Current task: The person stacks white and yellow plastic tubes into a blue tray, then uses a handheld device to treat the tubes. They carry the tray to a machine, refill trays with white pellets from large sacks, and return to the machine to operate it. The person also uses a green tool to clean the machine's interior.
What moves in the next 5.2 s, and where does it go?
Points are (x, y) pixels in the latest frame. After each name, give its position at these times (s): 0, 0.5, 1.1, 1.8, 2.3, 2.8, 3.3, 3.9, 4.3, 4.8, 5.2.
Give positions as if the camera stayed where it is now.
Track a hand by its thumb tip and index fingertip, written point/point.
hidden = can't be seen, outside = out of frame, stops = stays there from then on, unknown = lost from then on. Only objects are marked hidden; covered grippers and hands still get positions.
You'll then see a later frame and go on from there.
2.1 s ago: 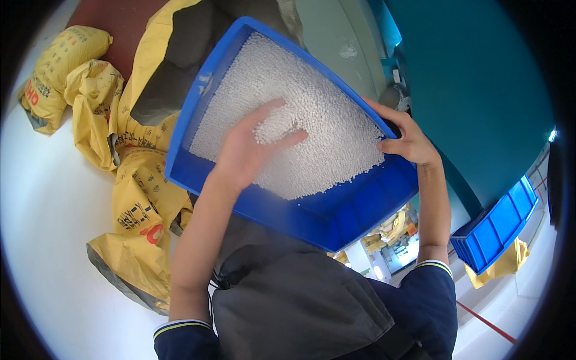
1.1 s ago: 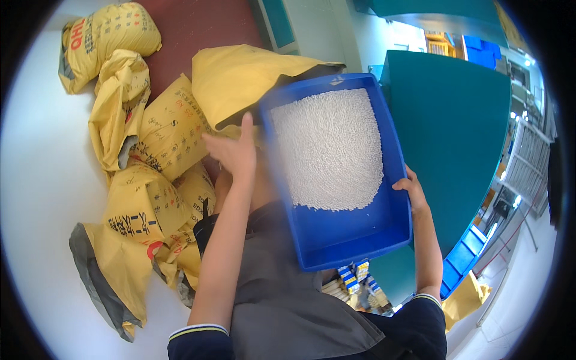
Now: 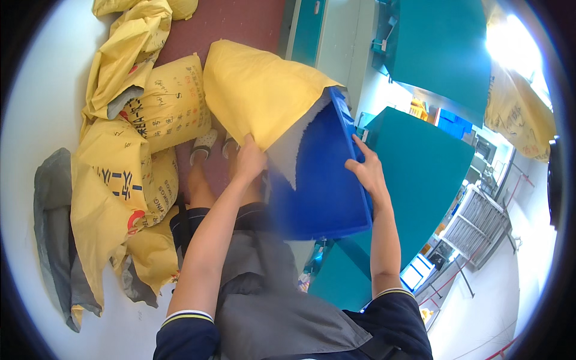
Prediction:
blue plastic tray: (320, 171) (343, 146) (333, 230) (282, 223) (275, 219) (275, 230) (290, 229) hidden hidden hidden hidden
yellow woven sack: (259, 92) (259, 90) (290, 108) (265, 105) (260, 108) (257, 112) (251, 111) (254, 87) (291, 54) outside hidden
left hand: (260, 153)/(252, 138) (265, 141)/(255, 129) (223, 136)/(238, 118) (198, 156)/(201, 146) (203, 146)/(187, 130) (207, 147)/(200, 145) (212, 144)/(212, 145) (218, 145)/(215, 147) (263, 88)/(255, 97) (322, 50)/(313, 60) outside
right hand: (346, 163)/(357, 136) (340, 166)/(355, 132) (361, 258)/(373, 237) (267, 238)/(265, 238) (252, 234)/(253, 231) (263, 245)/(261, 242) (287, 225)/(284, 226) (295, 96)/(294, 92) (334, 54)/(329, 52) outside unknown

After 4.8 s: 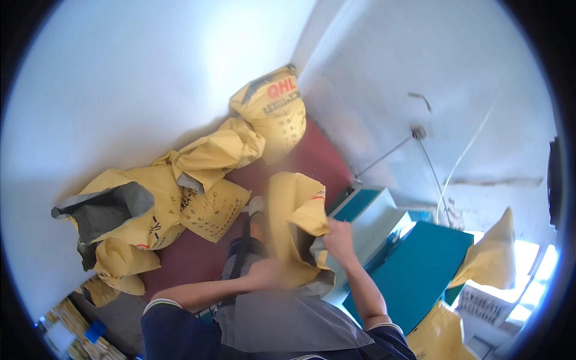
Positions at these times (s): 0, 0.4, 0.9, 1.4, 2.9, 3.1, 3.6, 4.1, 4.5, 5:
blue plastic tray: hidden hidden (197, 341) (197, 341) (166, 348) (131, 330) (94, 318) (102, 314) (102, 310) (111, 319)
yellow woven sack: (295, 225) (255, 146) (229, 123) (226, 132) hidden hidden hidden hidden hidden hidden
blue plastic tray: outside outside outside outside outside outside outside outside (153, 352) (156, 350)
left hand: (279, 273)/(274, 273) (299, 198)/(298, 197) (243, 149)/(242, 149) (286, 284)/(287, 282) outside outside outside outside outside (159, 356)/(161, 359)
right hand: (323, 234)/(320, 222) (289, 152)/(273, 136) (264, 109)/(245, 99) (211, 100)/(207, 94) (159, 330)/(158, 323) (127, 316)/(125, 309) (87, 295)/(87, 292) (95, 295)/(95, 292) (99, 295)/(99, 294) (108, 308)/(108, 306)

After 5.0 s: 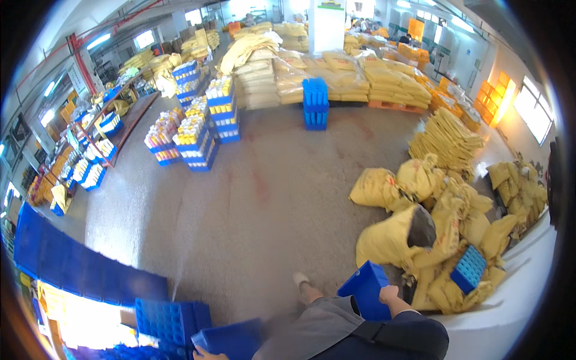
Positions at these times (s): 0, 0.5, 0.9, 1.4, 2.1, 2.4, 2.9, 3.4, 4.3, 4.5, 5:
blue plastic tray: (367, 291) (289, 201) (227, 176) (179, 162) (118, 182) (100, 199) (70, 230) (45, 272) (46, 303) (47, 303) hidden
blue plastic tray: (229, 340) (210, 275) (185, 252) (159, 233) (112, 231) (99, 237) (95, 256) (80, 292) hidden hidden hidden
left hand: (216, 355)/(204, 349) (196, 280)/(190, 281) (179, 263)/(170, 267) (165, 242)/(167, 249) (118, 237)/(119, 246) (106, 242)/(108, 249) (103, 253)/(106, 253) (86, 282)/(89, 283) (65, 338)/(64, 337) unknown
right hand: (382, 292)/(382, 293) (302, 204)/(304, 203) (245, 178)/(248, 179) (193, 159)/(196, 158) (128, 173)/(129, 171) (107, 190)/(108, 188) (73, 223)/(71, 226) (44, 260)/(42, 262) (46, 294)/(47, 292) (45, 293)/(46, 290) unknown

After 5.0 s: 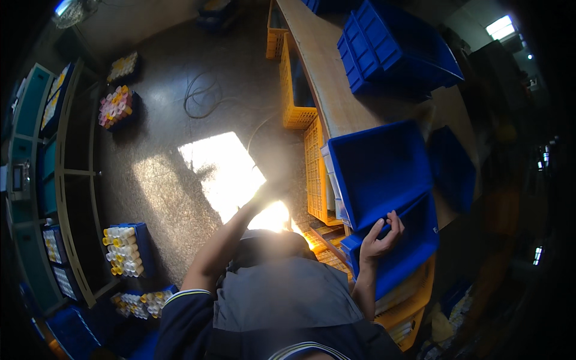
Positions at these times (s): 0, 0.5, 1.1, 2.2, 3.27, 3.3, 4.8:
green air blow gun with hose: hidden hidden hidden (140, 125) (53, 161) (54, 163) (65, 148)
left hand: (286, 190)/(283, 183) (171, 205)/(172, 205) (233, 205)/(232, 206) (137, 141)/(141, 138) (70, 138)/(73, 139) (71, 145)/(74, 146) (43, 182)/(45, 189)
right hand: (380, 222)/(388, 215) (256, 146)/(255, 139) (268, 129)/(268, 125) (142, 68)/(148, 75) (56, 157)/(59, 154) (56, 161)/(58, 157) (65, 144)/(66, 147)

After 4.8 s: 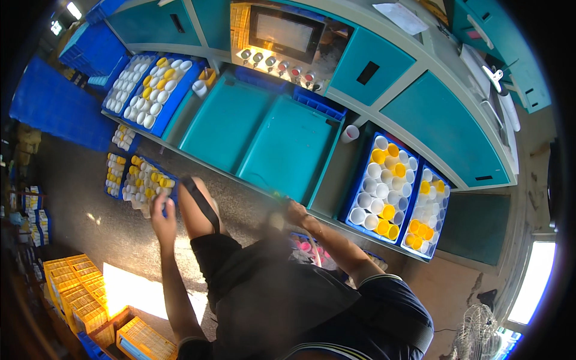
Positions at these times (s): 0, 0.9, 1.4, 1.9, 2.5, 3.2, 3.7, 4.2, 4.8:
green air blow gun with hose: (279, 198) (292, 173) (283, 152) (320, 160) hidden hidden hidden hidden hidden
left hand: (170, 200)/(165, 191) (181, 132)/(197, 137) (148, 114)/(177, 101) (206, 116)/(216, 105) (220, 125)/(235, 125) unknown
right hand: (281, 206)/(283, 197) (297, 187)/(301, 180) (290, 167)/(294, 160) (327, 174)/(327, 168) unknown

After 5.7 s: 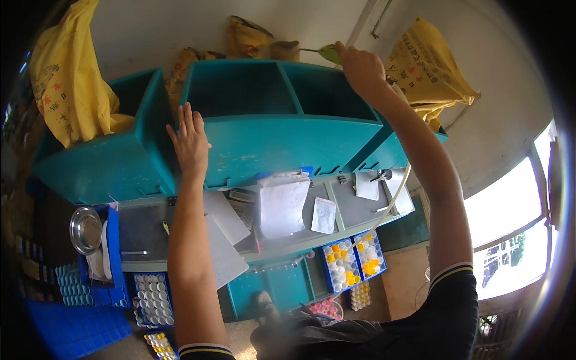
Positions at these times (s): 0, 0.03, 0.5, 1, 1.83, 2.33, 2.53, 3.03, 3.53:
green air blow gun with hose: (331, 54) (340, 58) (368, 86) (337, 250) (314, 321) (316, 335) (319, 330) (330, 304) (354, 287)
left hand: (206, 139)/(197, 114) (206, 138)/(197, 113) (212, 157)/(202, 132) (243, 313)/(243, 312) outside outside unknown
right hand: (347, 70)/(335, 51) (355, 73)/(343, 56) (384, 98)/(380, 81) (338, 264)/(341, 243) (315, 330)/(310, 319) (316, 342)/(317, 337) (319, 335)/(318, 333) (329, 311)/(327, 305) (350, 291)/(349, 286)

